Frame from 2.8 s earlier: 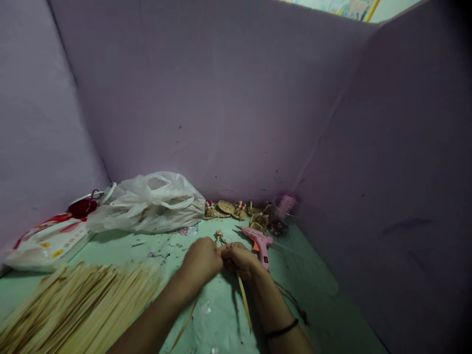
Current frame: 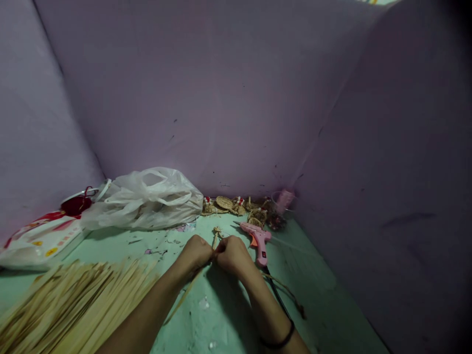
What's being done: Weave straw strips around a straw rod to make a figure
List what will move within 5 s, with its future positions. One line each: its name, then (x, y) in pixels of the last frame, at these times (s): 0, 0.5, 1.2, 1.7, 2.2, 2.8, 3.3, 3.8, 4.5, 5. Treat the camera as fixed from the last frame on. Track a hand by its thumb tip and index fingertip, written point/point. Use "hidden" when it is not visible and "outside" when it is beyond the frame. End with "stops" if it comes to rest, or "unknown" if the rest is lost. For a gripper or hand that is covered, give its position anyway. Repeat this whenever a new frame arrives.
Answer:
braided straw piece with loose ends: (213, 252) (213, 251) (217, 253) (215, 253) (215, 253) (215, 252) (215, 254) (212, 253) (211, 258) (210, 261)
left hand: (212, 257)/(209, 257) (211, 253)/(206, 254) (212, 263)/(212, 262) (213, 255)/(218, 259) (217, 253)/(218, 259) (216, 254)/(213, 259) (213, 258)/(209, 257) (211, 255)/(211, 259) (195, 246)/(194, 246) (144, 290)/(148, 289)
right hand: (219, 258)/(217, 257) (220, 248)/(220, 253) (216, 257)/(218, 255) (218, 258)/(218, 257) (218, 256)/(219, 257) (219, 256)/(220, 254) (222, 260)/(220, 261) (220, 250)/(220, 256) (214, 260)/(217, 264) (215, 261)/(216, 265)

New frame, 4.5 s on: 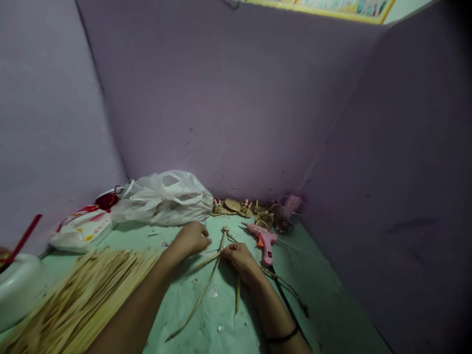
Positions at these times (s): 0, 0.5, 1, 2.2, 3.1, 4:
wide pale straw strip: hidden (169, 263) (213, 261) (218, 255) (238, 293) (245, 292)
left hand: (207, 240)/(206, 241) (163, 275)/(166, 275) (213, 256)/(215, 259) (218, 253)/(216, 258) (231, 253)/(222, 255) (223, 253)/(223, 257)

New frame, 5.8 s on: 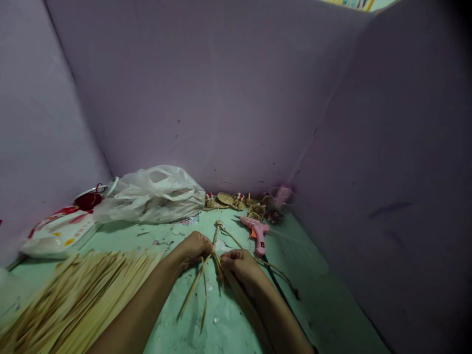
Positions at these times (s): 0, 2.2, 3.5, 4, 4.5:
wide pale straw strip: (237, 293) (233, 292) (196, 297) (183, 298) (180, 307)
left hand: (213, 251)/(212, 254) (218, 251)/(216, 256) (212, 253)/(211, 254) (208, 255)/(210, 258) (216, 260)/(216, 261)
right hand: (222, 263)/(221, 267) (218, 253)/(219, 254) (224, 246)/(221, 252) (216, 252)/(222, 255) (218, 254)/(222, 256)

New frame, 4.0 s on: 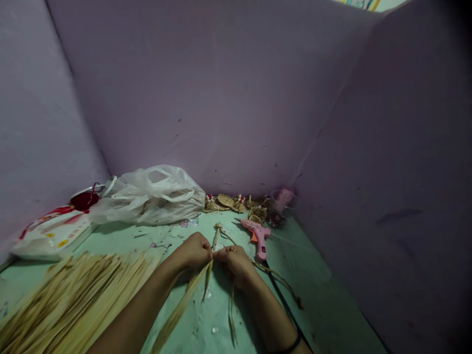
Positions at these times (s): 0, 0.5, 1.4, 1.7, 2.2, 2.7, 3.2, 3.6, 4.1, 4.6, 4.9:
wide pale straw strip: (181, 305) (177, 315) (187, 308) (184, 307) (183, 307) (175, 326) (182, 307) (185, 308) (184, 307) (183, 307) (176, 308)
left hand: (208, 259)/(209, 262) (215, 266)/(216, 266) (209, 259)/(209, 260) (209, 259)/(208, 262) (207, 260)/(210, 264) (216, 260)/(213, 263) (209, 260)/(210, 263) (209, 258)/(208, 261) (211, 259)/(211, 262) (210, 260)/(213, 264) (206, 261)/(209, 264)
right hand: (215, 257)/(221, 260) (218, 258)/(222, 261) (209, 259)/(213, 258) (214, 261)/(215, 262) (215, 256)/(213, 262) (215, 256)/(216, 258) (216, 259)/(214, 261) (211, 264)/(208, 267) (219, 256)/(216, 256) (218, 253)/(217, 260) (216, 260)/(216, 262)

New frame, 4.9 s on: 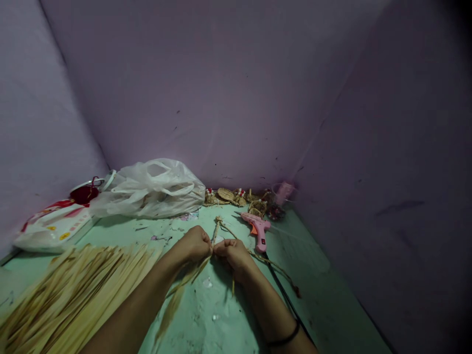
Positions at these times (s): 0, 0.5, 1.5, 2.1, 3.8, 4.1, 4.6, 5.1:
wide pale straw strip: (177, 297) (206, 304) hidden (230, 305) (236, 307) (234, 303) hidden hidden
right hand: (216, 252)/(216, 253) (219, 254)/(219, 253) (217, 256)/(215, 259) (217, 258)/(214, 266) (218, 258)/(217, 257) (215, 256)/(216, 259) (222, 257)/(218, 257) (213, 263)/(211, 267)

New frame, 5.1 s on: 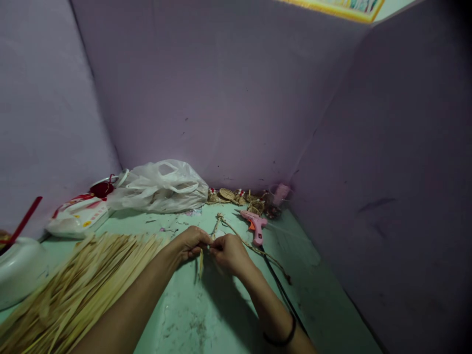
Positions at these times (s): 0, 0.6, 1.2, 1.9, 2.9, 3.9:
wide pale straw strip: hidden (191, 291) hidden hidden (180, 285) (232, 290)
left hand: (212, 242)/(206, 243) (209, 251)/(208, 253) (222, 258)/(218, 259) (216, 252)/(212, 255) (209, 250)/(207, 252) (209, 249)/(212, 253)

